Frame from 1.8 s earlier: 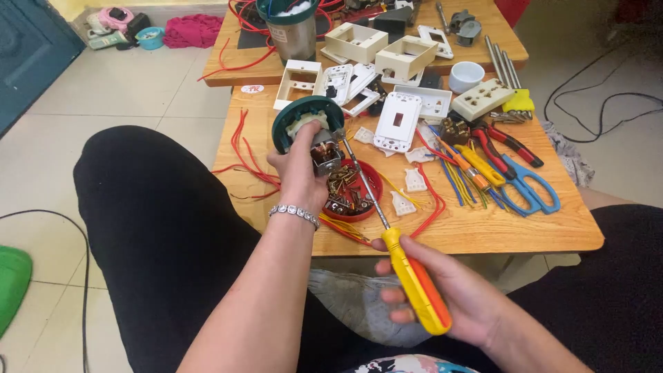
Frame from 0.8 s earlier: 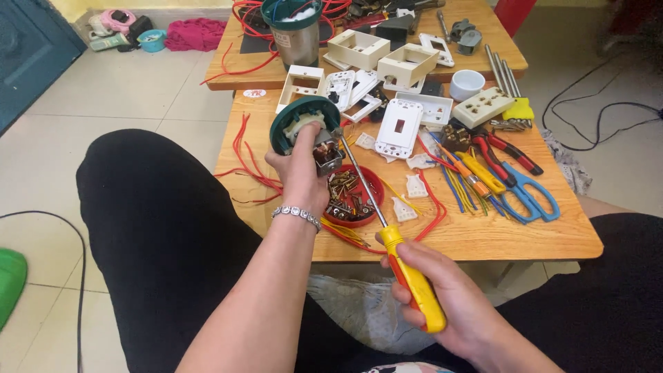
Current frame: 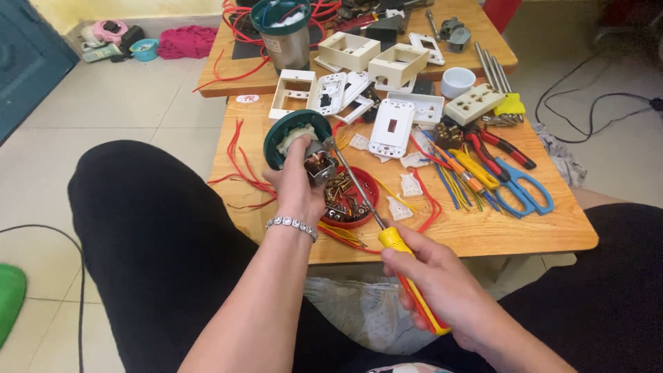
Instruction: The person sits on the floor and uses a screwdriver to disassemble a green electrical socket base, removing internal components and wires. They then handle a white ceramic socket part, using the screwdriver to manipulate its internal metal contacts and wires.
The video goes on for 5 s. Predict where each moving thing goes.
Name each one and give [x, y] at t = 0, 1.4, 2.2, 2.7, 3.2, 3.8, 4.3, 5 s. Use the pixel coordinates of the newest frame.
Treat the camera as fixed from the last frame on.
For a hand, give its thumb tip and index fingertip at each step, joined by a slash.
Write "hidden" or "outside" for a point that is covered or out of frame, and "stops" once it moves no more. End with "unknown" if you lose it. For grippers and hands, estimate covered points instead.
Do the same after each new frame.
yellow and red screwdriver: [397, 250] [418, 269] [418, 289] [421, 291] [425, 296] [431, 295] [435, 296] [411, 234]
round green plastic base: [296, 130] [318, 138] [333, 149] [333, 152] [336, 152] [336, 153] [337, 156] [297, 130]
small electric motor with white gear housing: [317, 162] [334, 172] [348, 185] [350, 189] [353, 189] [353, 190] [355, 192] [316, 159]
left hand: [303, 139]/[282, 153] [328, 146]/[306, 153] [342, 157]/[320, 163] [349, 157]/[312, 165] [353, 157]/[319, 167] [353, 159]/[318, 170] [347, 165]/[320, 170] [294, 133]/[291, 151]
right hand: [388, 255]/[387, 227] [407, 228]/[377, 241] [398, 228]/[378, 235] [391, 234]/[392, 239] [385, 212]/[379, 216] [387, 206]/[379, 211] [393, 227]/[393, 247] [397, 245]/[391, 206]

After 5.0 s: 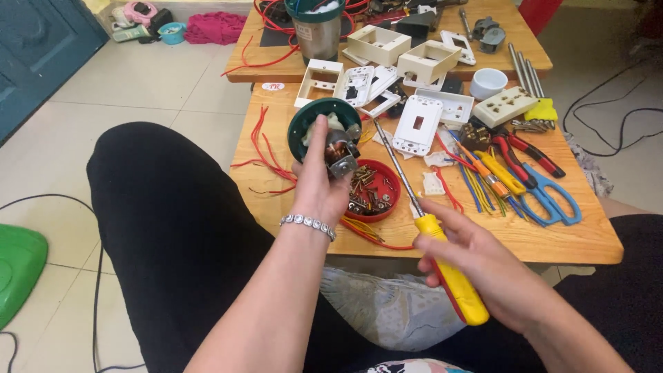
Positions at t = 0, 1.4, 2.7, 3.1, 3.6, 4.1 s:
yellow and red screwdriver: [433, 233] [430, 247] [419, 253] [417, 249] [422, 251] [427, 250]
left hand: [320, 123]/[314, 142] [332, 132]/[308, 143] [336, 137]/[304, 145] stops
right hand: [420, 243]/[413, 204] [432, 257]/[413, 251] [427, 245]/[407, 259] [438, 264]/[410, 266] [437, 263]/[413, 268] [445, 251]/[420, 273]

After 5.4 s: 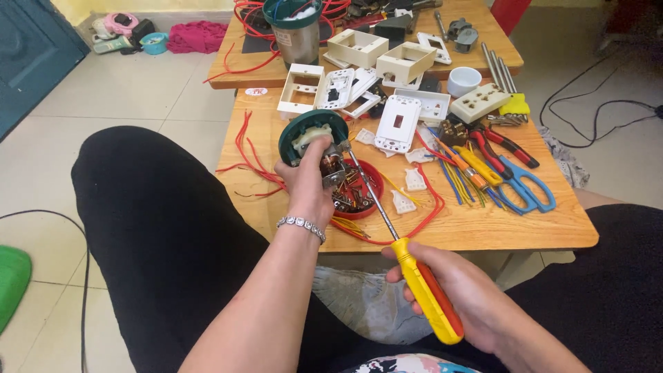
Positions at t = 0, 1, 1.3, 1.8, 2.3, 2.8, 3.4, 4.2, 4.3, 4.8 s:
yellow and red screwdriver: [406, 257] [410, 270] [417, 272] [418, 276] [425, 279] [427, 284] [427, 288] [434, 289] [435, 288] [439, 291]
round green plastic base: [312, 131] [327, 130] [327, 134] [333, 134] [338, 137] [342, 137] [342, 142] [344, 145] stops
small electric motor with white gear housing: [330, 163] [343, 164] [343, 169] [347, 171] [350, 175] [352, 177] [353, 183] [358, 184] stops
left hand: [325, 140]/[300, 149] [338, 141]/[313, 146] [338, 145]/[315, 151] [346, 148]/[319, 150] [359, 144]/[320, 150] [365, 146]/[326, 150] [363, 147]/[325, 145] [361, 152]/[325, 151] [362, 149]/[324, 148] [362, 154]/[325, 151]
right hand: [416, 244]/[386, 258] [391, 241]/[397, 245] [398, 228]/[379, 237] [396, 223]/[385, 231] [388, 216]/[383, 218] [393, 211]/[387, 212] [393, 216]/[388, 217] [388, 208]/[391, 210] stops

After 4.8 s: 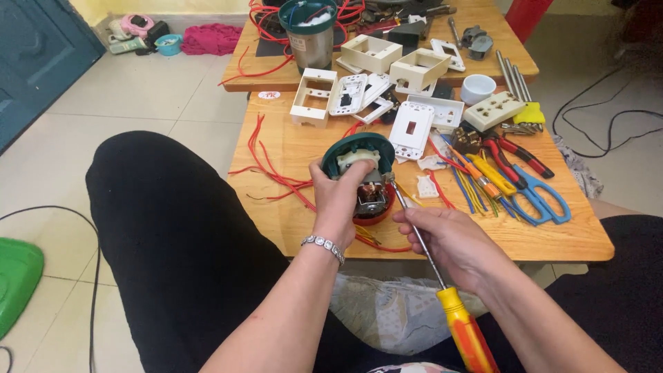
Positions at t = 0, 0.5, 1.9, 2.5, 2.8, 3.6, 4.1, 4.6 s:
yellow and red screwdriver: [450, 299] [455, 297] [436, 225] [457, 218] [453, 216] [471, 236] [459, 241] [452, 249]
round green plastic base: [357, 152] [350, 148] [364, 142] [379, 154] [382, 153] [346, 127] stops
small electric motor with white gear housing: [371, 191] [365, 186] [373, 172] [391, 185] [397, 180] [358, 157] stops
left hand: [374, 159]/[336, 156] [367, 155]/[328, 153] [366, 142]/[345, 158] [399, 175]/[368, 143] [401, 165]/[370, 143] [370, 156]/[331, 110] [371, 163]/[336, 110] [372, 161]/[334, 113]
right hand: [401, 212]/[397, 218] [398, 207]/[399, 215] [383, 154]/[395, 138] [392, 162]/[400, 131] [391, 156]/[399, 125] [408, 176]/[406, 170] [402, 172]/[393, 172] [400, 173]/[392, 167]

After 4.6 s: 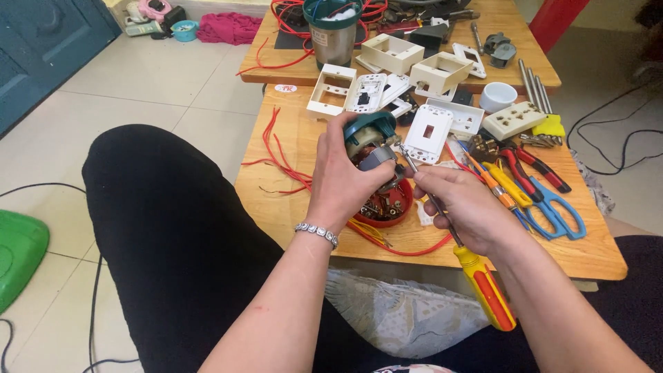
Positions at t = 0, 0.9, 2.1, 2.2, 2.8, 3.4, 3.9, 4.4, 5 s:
yellow and red screwdriver: [466, 257] [467, 258] [467, 262] [467, 261] [470, 259] [471, 256] [515, 267] [559, 278] [575, 294]
round green plastic base: [368, 127] [371, 128] [372, 131] [371, 130] [371, 131] [371, 134] [378, 138] [387, 147] [347, 125]
small electric motor with white gear housing: [377, 160] [379, 160] [379, 163] [379, 162] [377, 162] [375, 164] [378, 169] [384, 175] [367, 151]
left hand: [392, 162]/[355, 111] [394, 163]/[358, 111] [395, 164]/[358, 112] [394, 165]/[358, 112] [391, 167]/[359, 114] [388, 169]/[361, 117] [386, 176]/[370, 123] [389, 185]/[381, 130] [376, 139]/[330, 116]
right hand: [418, 176]/[409, 169] [419, 175]/[411, 163] [419, 176]/[412, 163] [418, 177]/[413, 163] [413, 181]/[417, 167] [413, 179]/[413, 178] [414, 181]/[405, 180] [427, 191]/[422, 185] [429, 187]/[425, 179]

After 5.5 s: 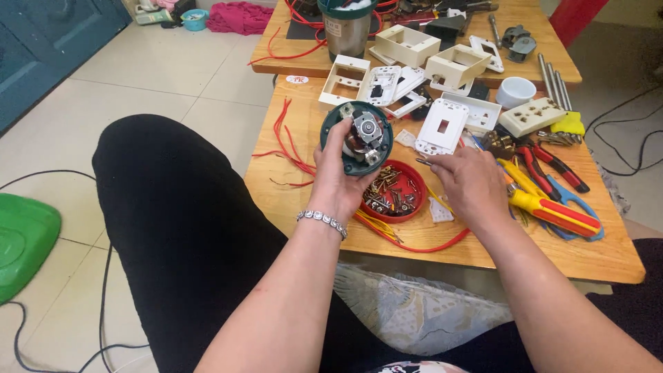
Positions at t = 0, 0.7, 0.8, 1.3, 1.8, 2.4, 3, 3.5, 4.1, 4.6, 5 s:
round green plastic base: [355, 137] [376, 124] [390, 125] [398, 117] [385, 124] [382, 125] [397, 119] [396, 126] [373, 115] [306, 133] [325, 127]
small electric motor with white gear housing: [365, 133] [394, 151] [410, 158] [420, 150] [410, 154] [407, 155] [422, 151] [414, 167] [410, 169] [430, 172] [432, 174]
left hand: [349, 114]/[328, 133] [410, 142]/[361, 115] [413, 140]/[377, 114] [393, 120]/[380, 110] [391, 117]/[376, 116] [388, 117]/[373, 120] [406, 112]/[388, 102] [416, 130]/[401, 108] [401, 114]/[376, 92] [293, 130]/[280, 130] [318, 133]/[292, 122]
right hand: [436, 167]/[431, 163] [393, 139]/[405, 131] [413, 134]/[407, 130] [404, 145]/[416, 130] [390, 158]/[405, 134] [383, 160]/[403, 139] [402, 154]/[416, 136] [416, 135]/[418, 123] [414, 141]/[417, 127] [441, 143]/[443, 137] [441, 144]/[442, 139]

